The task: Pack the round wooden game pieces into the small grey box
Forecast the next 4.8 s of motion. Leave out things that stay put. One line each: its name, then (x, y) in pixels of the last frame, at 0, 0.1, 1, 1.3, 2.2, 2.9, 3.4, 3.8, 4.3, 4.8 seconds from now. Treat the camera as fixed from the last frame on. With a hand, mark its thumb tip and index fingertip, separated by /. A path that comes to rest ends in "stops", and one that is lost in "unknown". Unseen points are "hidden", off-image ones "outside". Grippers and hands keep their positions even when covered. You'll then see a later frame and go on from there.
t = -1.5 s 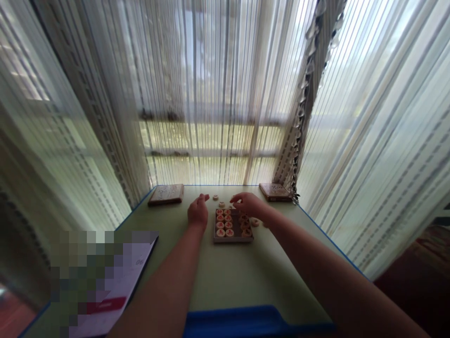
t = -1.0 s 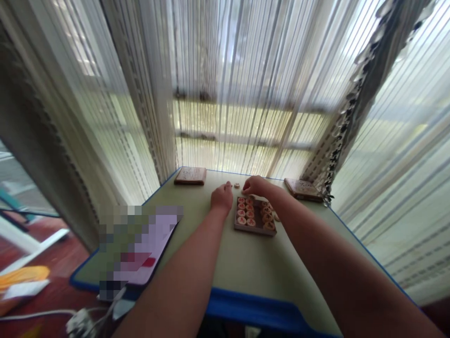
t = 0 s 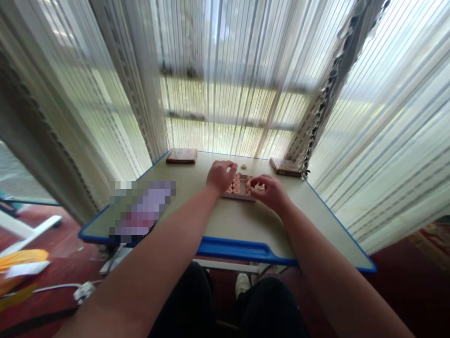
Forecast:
left hand: (237, 164)/(236, 166) (241, 166)/(240, 166) (227, 169)/(228, 167) (229, 170)/(229, 167) (231, 170)/(231, 167) (231, 171)/(231, 168) (231, 171)/(230, 168) (232, 169)/(234, 167) (234, 171)/(236, 167) (231, 168)/(230, 170)
right hand: (251, 188)/(250, 185) (250, 189)/(248, 186) (245, 194)/(245, 191) (246, 194)/(243, 191) (247, 193)/(244, 194) (249, 194)/(243, 194) (250, 192)/(244, 193) (267, 185)/(260, 181) (273, 188)/(269, 185) (273, 189)/(273, 187)

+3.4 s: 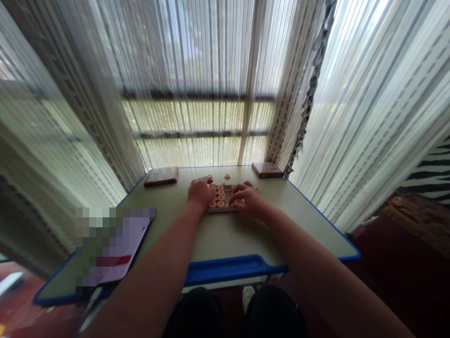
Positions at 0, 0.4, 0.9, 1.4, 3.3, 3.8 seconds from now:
left hand: (212, 185)/(212, 181) (213, 182)/(215, 179) (215, 184)/(217, 180) (212, 181)/(212, 182) (211, 175)/(216, 181) (211, 175)/(216, 184)
right hand: (234, 203)/(228, 204) (250, 191)/(243, 189) (256, 194)/(253, 191) (257, 194)/(257, 192) (245, 193)/(240, 194) (244, 194)/(240, 196)

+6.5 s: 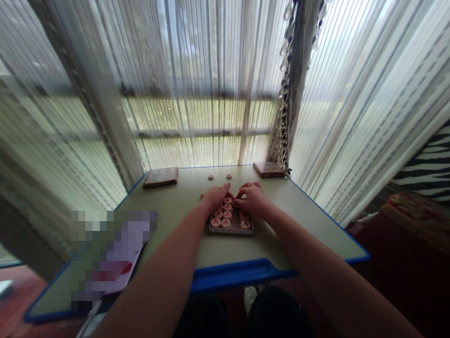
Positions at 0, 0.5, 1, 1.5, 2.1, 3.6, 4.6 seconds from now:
round wooden game piece: hidden hidden hidden (250, 194) (236, 188) (238, 199) (248, 196)
left hand: (230, 184)/(231, 198) (227, 183)/(229, 197) (213, 177)/(218, 190) (213, 179)/(217, 191) (233, 185)/(232, 186) (224, 182)/(223, 186) (211, 176)/(218, 184)
right hand: (233, 201)/(236, 200) (247, 187)/(245, 187) (252, 191)/(250, 189) (253, 190)/(252, 188) (238, 192)/(237, 183) (234, 205)/(237, 199) (245, 185)/(244, 200)

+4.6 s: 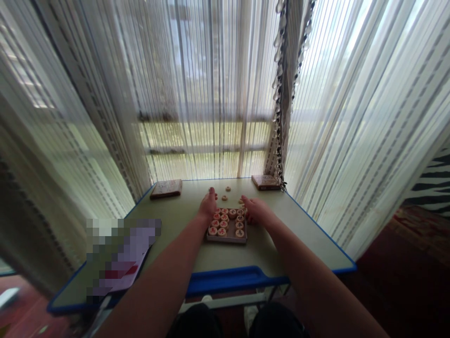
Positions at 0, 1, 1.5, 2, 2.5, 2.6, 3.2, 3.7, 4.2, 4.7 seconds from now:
round wooden game piece: (211, 189) (211, 189) (211, 189) (211, 189) (214, 193) (214, 193) (215, 193) (237, 188) (240, 190) (241, 192)
left hand: (211, 187)/(218, 195) (198, 185)/(209, 193) (201, 185)/(208, 192) (209, 186)/(209, 183) (217, 194)/(219, 191) (218, 194)/(220, 191) (221, 195)/(220, 191) (241, 192)/(240, 184) (244, 194)/(243, 187) (241, 196)/(243, 190)
right hand: (241, 196)/(241, 210) (255, 208)/(253, 202) (249, 205)/(242, 198) (245, 205)/(238, 203) (243, 204)/(239, 201) (243, 204)/(240, 201) (244, 204)/(240, 200) (242, 198)/(239, 192) (245, 194)/(243, 190) (244, 194)/(243, 191)

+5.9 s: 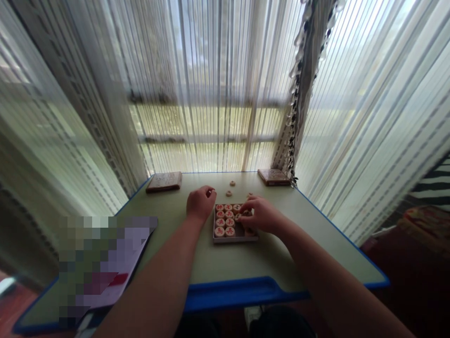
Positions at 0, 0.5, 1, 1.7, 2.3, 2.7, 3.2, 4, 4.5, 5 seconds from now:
right hand: (241, 219)/(241, 215) (241, 219)/(240, 216) (239, 223)/(240, 220) (240, 220)/(240, 218) (244, 215)/(242, 213) (244, 219)/(243, 217) (246, 209)/(241, 213) (251, 212)/(245, 212) (263, 199)/(257, 194) (258, 204)/(255, 201)

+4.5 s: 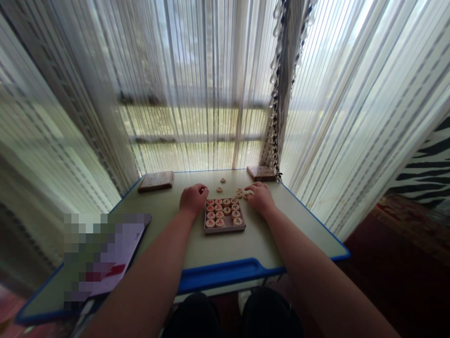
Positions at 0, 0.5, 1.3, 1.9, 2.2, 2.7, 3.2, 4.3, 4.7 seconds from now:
round wooden game piece: (246, 196) (244, 196) (245, 194) (227, 209) (226, 210) (227, 210) (227, 209) hidden hidden
right hand: (249, 194)/(244, 190) (245, 198)/(243, 196) (245, 196)/(243, 191) (227, 213)/(227, 210) (228, 213)/(226, 210) (228, 212)/(226, 211) (227, 211)/(226, 210) (243, 202)/(242, 196) (234, 209)/(232, 204)

